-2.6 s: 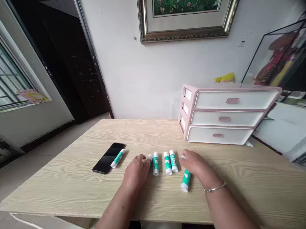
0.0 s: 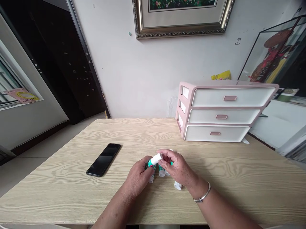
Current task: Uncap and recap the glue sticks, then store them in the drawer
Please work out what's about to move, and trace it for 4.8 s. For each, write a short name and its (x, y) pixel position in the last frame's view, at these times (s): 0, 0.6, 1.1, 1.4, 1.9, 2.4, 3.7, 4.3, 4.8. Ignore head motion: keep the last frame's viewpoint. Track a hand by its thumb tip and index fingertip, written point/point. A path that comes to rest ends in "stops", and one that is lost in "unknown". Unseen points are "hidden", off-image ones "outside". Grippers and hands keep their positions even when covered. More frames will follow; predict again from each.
green and white glue stick: (153, 162) (145, 164) (146, 165) (147, 165) (148, 166) (148, 170) stops
green and white glue stick: (173, 163) (173, 163) (173, 163) (173, 163) (173, 163) (173, 163) (173, 163) (173, 163) (177, 145)
green and white glue stick: (178, 183) (178, 183) (178, 183) (178, 183) (178, 183) (178, 183) (179, 174) (171, 159) (179, 143)
white plastic drawer with pink handle: (216, 134) (216, 134) (216, 134) (216, 134) (216, 134) (215, 134) (230, 150) stops
left hand: (151, 170)/(156, 166) (146, 157)/(146, 173) unknown
right hand: (159, 161)/(155, 153) (162, 160)/(159, 151) (165, 156)/(161, 152) (167, 152)/(164, 150) (197, 140)/(198, 138) (213, 131)/(210, 133) (176, 174)/(180, 159) (173, 157)/(176, 149) (182, 150)/(180, 136)

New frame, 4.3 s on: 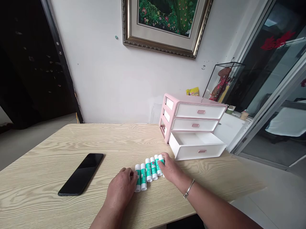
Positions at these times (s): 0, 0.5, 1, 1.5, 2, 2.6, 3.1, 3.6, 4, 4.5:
green and white glue stick: (138, 177) (138, 177) (138, 177) (138, 177) (138, 177) (138, 177) (138, 177) (138, 177) (139, 177) (147, 170)
green and white glue stick: (143, 177) (143, 177) (143, 177) (143, 177) (143, 177) (143, 177) (143, 177) (143, 177) (144, 173) (149, 168)
green and white glue stick: (149, 170) (149, 170) (149, 170) (149, 170) (149, 170) (155, 159) (184, 141) stops
green and white glue stick: (154, 168) (154, 168) (154, 168) (154, 168) (154, 168) (158, 158) (185, 138) (188, 140) stops
green and white glue stick: (158, 165) (166, 151) (188, 135) (189, 139) (194, 141) stops
green and white glue stick: (162, 163) (169, 149) (191, 133) hidden hidden (199, 139) stops
left hand: (135, 172)/(133, 179) (135, 172)/(134, 180) (135, 172)/(133, 180) (134, 171)/(132, 181) (134, 172)/(133, 180) (134, 172)/(133, 181) (134, 171)/(132, 181) (134, 171)/(133, 180) (128, 172)/(129, 179) (131, 172)/(129, 182)
right hand: (159, 162)/(161, 154) (167, 154)/(165, 141) (192, 140)/(186, 134) (187, 140)/(184, 136) (151, 163)/(152, 154) (160, 163)/(155, 152) (187, 144)/(185, 141) unknown

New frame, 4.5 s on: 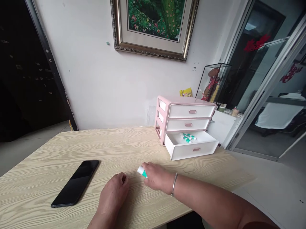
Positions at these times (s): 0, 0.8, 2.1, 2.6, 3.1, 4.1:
green and white glue stick: (143, 173) (176, 140) hidden hidden hidden hidden
green and white glue stick: (145, 170) (177, 138) hidden hidden hidden hidden
white plastic drawer with pink handle: (196, 150) (196, 150) (187, 140) (185, 138) stops
left hand: (127, 176)/(125, 186) (127, 178)/(127, 186) (127, 179)/(127, 186) (127, 179)/(127, 185) (129, 169)/(131, 152) (112, 164)/(107, 133)
right hand: (147, 177)/(144, 168) (180, 145)/(176, 142) (178, 140)/(189, 136) (177, 140)/(188, 136) unknown

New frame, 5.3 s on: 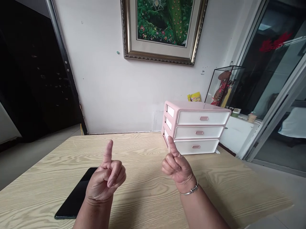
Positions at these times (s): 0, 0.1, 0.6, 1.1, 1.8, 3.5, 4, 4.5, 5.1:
green and white glue stick: hidden hidden hidden hidden hidden hidden hidden (150, 184) (142, 194)
green and white glue stick: hidden hidden hidden hidden hidden hidden hidden (152, 181) (137, 189)
green and white glue stick: hidden hidden hidden hidden hidden hidden hidden (154, 177) (137, 182)
white plastic drawer with pink handle: (196, 147) (196, 147) (196, 147) (196, 148) (209, 162) (214, 168) stops
left hand: (115, 173)/(113, 142) (119, 168)/(120, 144) (137, 183)/(137, 189) (139, 184)/(138, 190) (138, 185)/(138, 191) (138, 187)/(140, 190) (137, 187)/(140, 190) (132, 171)/(131, 169) (134, 177)/(135, 171)
right hand: (172, 160)/(168, 140) (170, 159)/(165, 142) (190, 152)/(190, 153) (193, 143)/(190, 146) (203, 158)/(204, 162) (191, 165)/(185, 151) (198, 152)/(189, 141) (145, 190)/(145, 172) (135, 199)/(134, 179)

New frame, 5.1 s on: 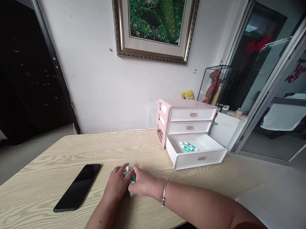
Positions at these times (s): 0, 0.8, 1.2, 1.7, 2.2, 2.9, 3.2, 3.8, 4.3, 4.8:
green and white glue stick: (137, 185) (125, 199) stops
green and white glue stick: (132, 181) (131, 189) stops
green and white glue stick: (186, 149) (182, 150) (180, 151) (180, 148) (184, 137) (155, 164) (151, 166) (141, 168) (141, 174) (142, 180)
green and white glue stick: (189, 148) (183, 148) (181, 149) (181, 147) (187, 137) (158, 162) (155, 163) (144, 168) (145, 170) (146, 173)
green and white glue stick: (191, 146) hidden hidden hidden (195, 147) (167, 182) (164, 183) hidden hidden (149, 171)
left hand: (130, 171)/(130, 166) (130, 178)/(136, 169) (130, 179)/(136, 169) (131, 179)/(137, 169) (130, 179)/(136, 168) (128, 174)/(136, 169) (128, 174)/(136, 169) (129, 178)/(135, 167) (133, 182)/(143, 170) (137, 183)/(142, 170)

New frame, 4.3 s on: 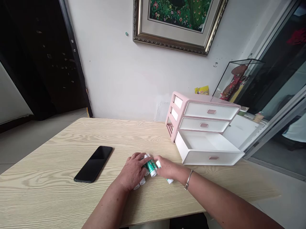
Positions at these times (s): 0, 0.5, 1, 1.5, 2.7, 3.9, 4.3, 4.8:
green and white glue stick: (136, 186) (136, 186) (136, 186) (136, 186) (136, 186) (136, 163) (157, 155) (158, 159)
green and white glue stick: (152, 163) (152, 169) stops
green and white glue stick: hidden (157, 161) (161, 167) (161, 167) (164, 162) (158, 161) hidden hidden
white plastic drawer with pink handle: (214, 158) (214, 158) (214, 158) (209, 152) (199, 138) stops
left hand: (142, 168)/(152, 159) (146, 170)/(151, 159) (145, 169)/(149, 159) (144, 169)/(148, 159) (137, 158)/(137, 153) (135, 162)/(133, 155) (152, 153)/(147, 141) (154, 157)/(149, 151)

